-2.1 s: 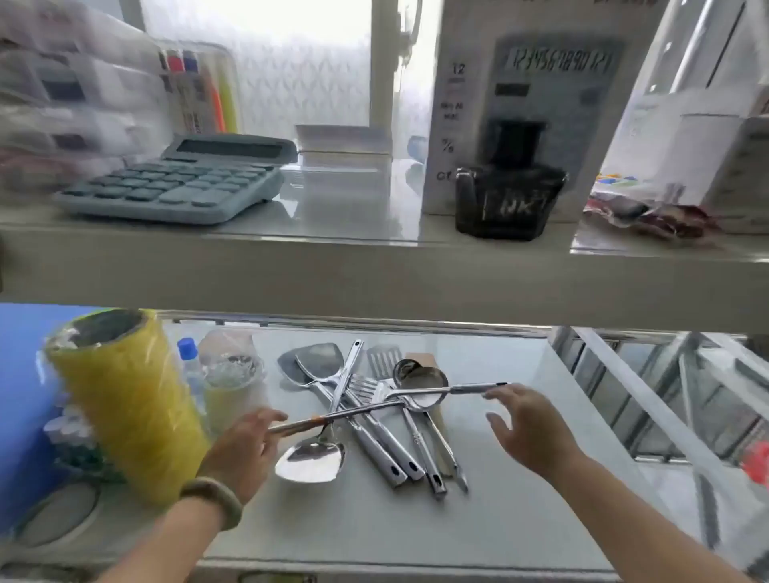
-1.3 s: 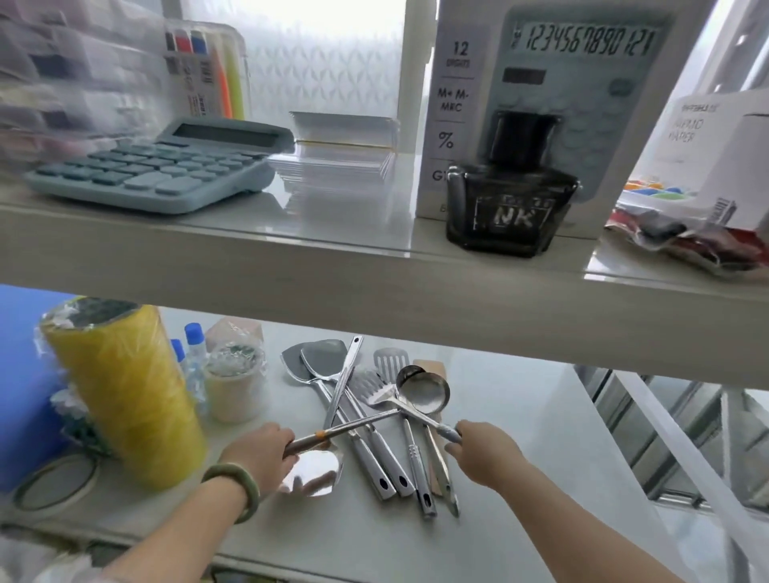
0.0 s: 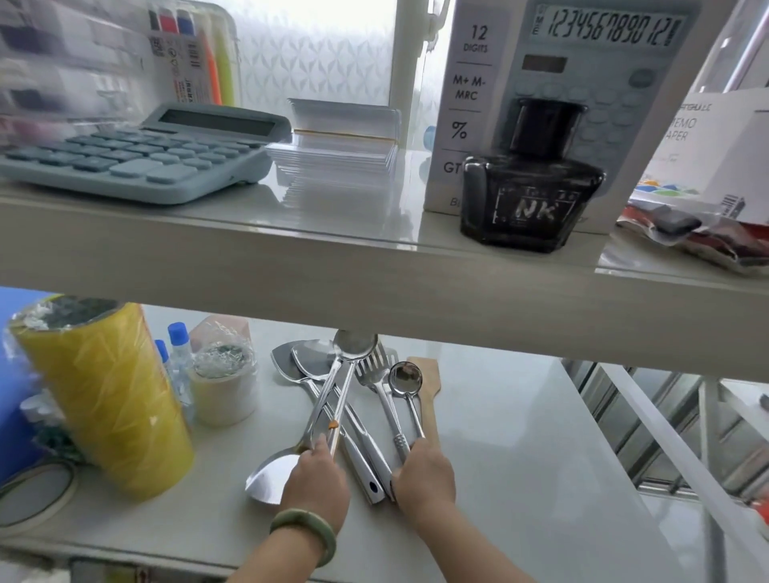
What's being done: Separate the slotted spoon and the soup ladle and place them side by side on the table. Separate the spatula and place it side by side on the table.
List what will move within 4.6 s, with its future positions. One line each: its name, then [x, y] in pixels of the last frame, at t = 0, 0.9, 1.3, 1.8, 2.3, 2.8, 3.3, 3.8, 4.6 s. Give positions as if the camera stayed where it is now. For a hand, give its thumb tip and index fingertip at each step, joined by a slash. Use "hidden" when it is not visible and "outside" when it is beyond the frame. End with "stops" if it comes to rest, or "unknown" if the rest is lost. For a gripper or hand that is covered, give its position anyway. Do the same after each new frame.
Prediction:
steel skimmer with orange-trimmed handle: [341, 399] [386, 409] [401, 409] [401, 414] [410, 411] [506, 419] [527, 430] [519, 431] [519, 431]
small steel soup ladle: [413, 418] [413, 418] [413, 418] [422, 429] [422, 422] [516, 424] [543, 436] [532, 440] [532, 440]
steel slotted turner: [395, 423] [535, 424] [557, 439] [554, 446] stops
steel slotted turner: [389, 418] [526, 421] [551, 437] [569, 454] stops
left hand: [329, 461]/[320, 432] [377, 469]/[366, 435] [404, 466]/[382, 435] [415, 472]/[410, 458] [424, 468]/[424, 457] [526, 479]/[521, 472] [551, 510]/[557, 514] [435, 450]/[437, 422] [286, 438]/[301, 412]
right hand: [408, 465]/[414, 455] [532, 473]/[536, 474] [573, 488]/[579, 490] [418, 461]/[415, 452] [405, 450]/[402, 463] [500, 454]/[496, 459] [532, 462]/[555, 474] [492, 450]/[489, 425] [400, 441]/[395, 414]

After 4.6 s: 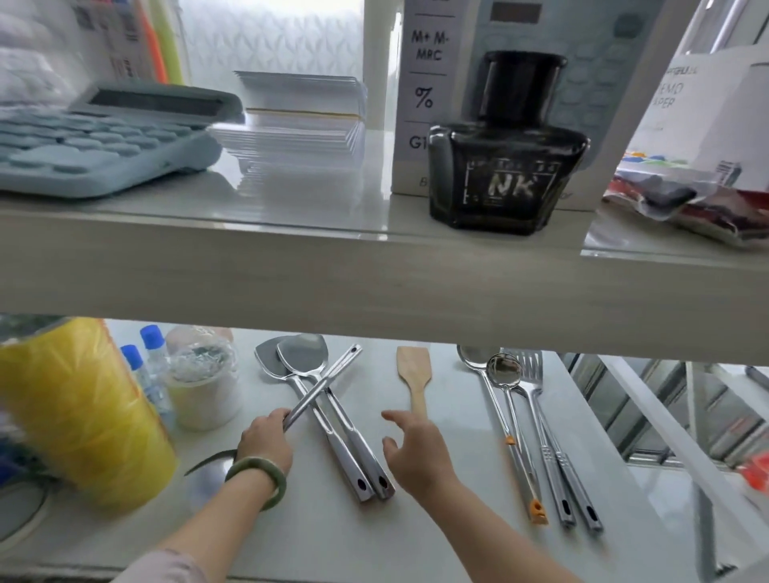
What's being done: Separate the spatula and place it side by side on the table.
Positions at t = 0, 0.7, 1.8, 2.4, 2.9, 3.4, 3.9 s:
solid steel spatula: [290, 417] [354, 410] [351, 417] [481, 414] [471, 420] [473, 428] [481, 427]
solid steel spatula: [342, 417] [342, 417] [337, 415] [477, 416] [461, 422] [467, 430] [474, 428]
solid steel spatula: [323, 422] [323, 422] [322, 422] [475, 418] [463, 425] [469, 431] [478, 430]
wooden spatula: [418, 403] [418, 403] [418, 403] [418, 403] [418, 403] [433, 417] [437, 416]
left hand: [273, 438]/[287, 411] [321, 415]/[356, 403] [355, 455]/[357, 448] [476, 454]/[489, 439] [466, 455]/[472, 454] [477, 446]/[443, 414] [500, 479]/[462, 423]
right hand: [389, 435]/[383, 407] [412, 461]/[419, 461] [358, 451]/[341, 437] [478, 451]/[470, 429] [470, 458]/[469, 439] [539, 450]/[552, 424] [548, 471]/[551, 434]

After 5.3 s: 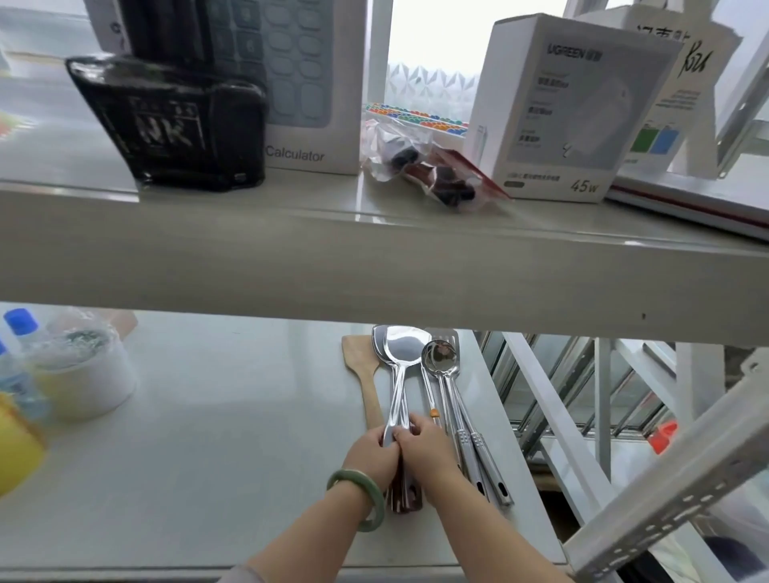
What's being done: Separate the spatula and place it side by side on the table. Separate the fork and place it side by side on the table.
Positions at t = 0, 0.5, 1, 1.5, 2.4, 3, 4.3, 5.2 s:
steel slotted turner: [460, 423] [460, 423] [460, 423] [460, 423] [460, 423] [460, 423] [470, 417] [352, 390]
steel slotted turner: [471, 424] [471, 424] [471, 424] [471, 424] [471, 424] [471, 424] [487, 422] [373, 388]
solid steel spatula: [399, 409] [385, 399] [300, 384] [229, 396] [259, 403] [237, 409] stops
solid steel spatula: [393, 411] [378, 400] [293, 386] [220, 398] [211, 405] stops
solid steel spatula: [389, 412] [375, 401] [289, 387] [219, 399] [172, 404] [161, 397] [162, 410] [162, 410]
left hand: [399, 435]/[414, 438] [385, 419]/[396, 424] [289, 401]/[301, 412] [211, 418]/[225, 426] [152, 440]/[154, 422] [188, 430]/[183, 397] [461, 468]/[462, 451] [354, 442]/[373, 447]
right hand: [398, 430]/[392, 429] [387, 414]/[372, 407] [293, 395]/[278, 396] [216, 420]/[207, 418] [244, 429]/[245, 431] [265, 417]/[299, 390] [466, 449]/[486, 458] [369, 409]/[365, 420]

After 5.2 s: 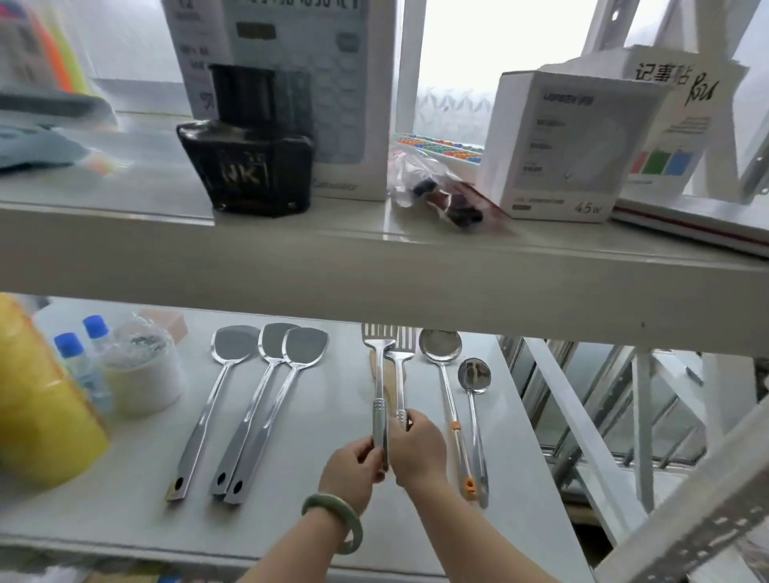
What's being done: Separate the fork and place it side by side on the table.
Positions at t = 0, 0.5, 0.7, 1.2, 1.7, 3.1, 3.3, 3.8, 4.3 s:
steel skimmer with orange-trimmed handle: [451, 405] [451, 405] [451, 405] [452, 403] [481, 413] [435, 411] stops
small steel soup ladle: [476, 428] [476, 428] [476, 428] [476, 419] [499, 427] [459, 426] stops
steel slotted turner: [380, 399] [324, 408] stops
steel slotted turner: [400, 398] [367, 413] [363, 417] [366, 419] [366, 419] [354, 415] stops
wooden spatula: [389, 406] [389, 406] [389, 406] [401, 415] [410, 417] [416, 425] [406, 426] [451, 408] [513, 446]
left hand: [381, 448]/[399, 454] [313, 467]/[320, 483] [314, 464]/[313, 459] [413, 459]/[411, 423] [437, 466]/[435, 449] [359, 438]/[359, 428] [360, 445]/[360, 429] [357, 444]/[361, 424] [374, 494]/[365, 448]
right hand: [396, 418]/[392, 428] [365, 436]/[366, 440] [362, 438]/[367, 427] [455, 448]/[462, 421] [493, 465]/[497, 424] [402, 498]/[416, 460] [401, 460]/[417, 433] [448, 448]/[457, 408] [511, 495]/[525, 480]

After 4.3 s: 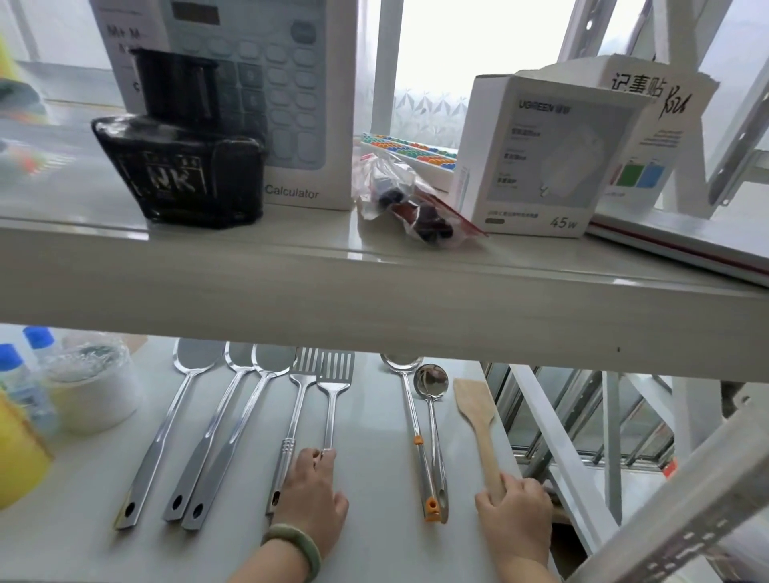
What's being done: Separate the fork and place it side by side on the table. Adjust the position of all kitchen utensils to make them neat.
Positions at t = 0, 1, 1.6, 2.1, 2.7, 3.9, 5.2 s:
steel slotted turner: [291, 428] [291, 428] [291, 428] [291, 428] [302, 428] [318, 420] [331, 418]
steel slotted turner: [329, 432] [329, 432] [329, 432] [329, 432] [329, 432] [362, 426] [384, 425]
solid steel spatula: [236, 428] [236, 428] [239, 422] [231, 417] [259, 419] stops
solid steel spatula: [213, 423] [213, 423] [203, 419] [177, 416] [187, 415] [197, 420] [197, 420]
solid steel spatula: [165, 427] [165, 427] [160, 421] [146, 413] stops
left hand: [344, 511]/[335, 462] [232, 475]/[240, 452] [149, 483]/[150, 448] [123, 469]/[133, 434] [180, 473]/[193, 437] [332, 490]/[336, 469] [455, 497]/[443, 491]
right hand: [483, 506]/[498, 490] [338, 475]/[356, 436] [160, 487]/[192, 439] [159, 451]/[203, 415] [222, 462]/[246, 420] [352, 464]/[360, 462] [457, 478]/[446, 470]

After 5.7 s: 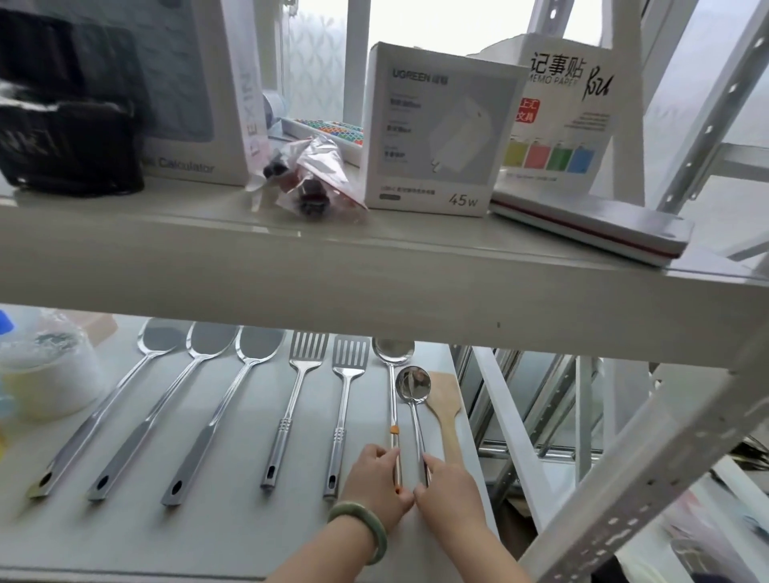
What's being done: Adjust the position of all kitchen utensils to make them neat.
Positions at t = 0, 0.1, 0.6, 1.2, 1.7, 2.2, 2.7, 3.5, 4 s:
wooden spatula: [452, 446] [452, 446] [458, 454] [461, 460] [461, 467] stops
left hand: [410, 484]/[402, 459] [407, 483]/[400, 451] [404, 475]/[398, 437] [401, 482]/[396, 444] [386, 462]/[381, 438] [281, 469]/[267, 448] [268, 462]/[256, 446] [195, 472]/[205, 436] [212, 467]/[216, 432]
right hand: [423, 484]/[415, 459] [422, 486]/[418, 461] [457, 489]/[458, 466] [420, 479]/[416, 458] [411, 461]/[413, 448] [317, 467]/[340, 455] [328, 462]/[343, 460] [245, 485]/[258, 451] [250, 481]/[265, 443]

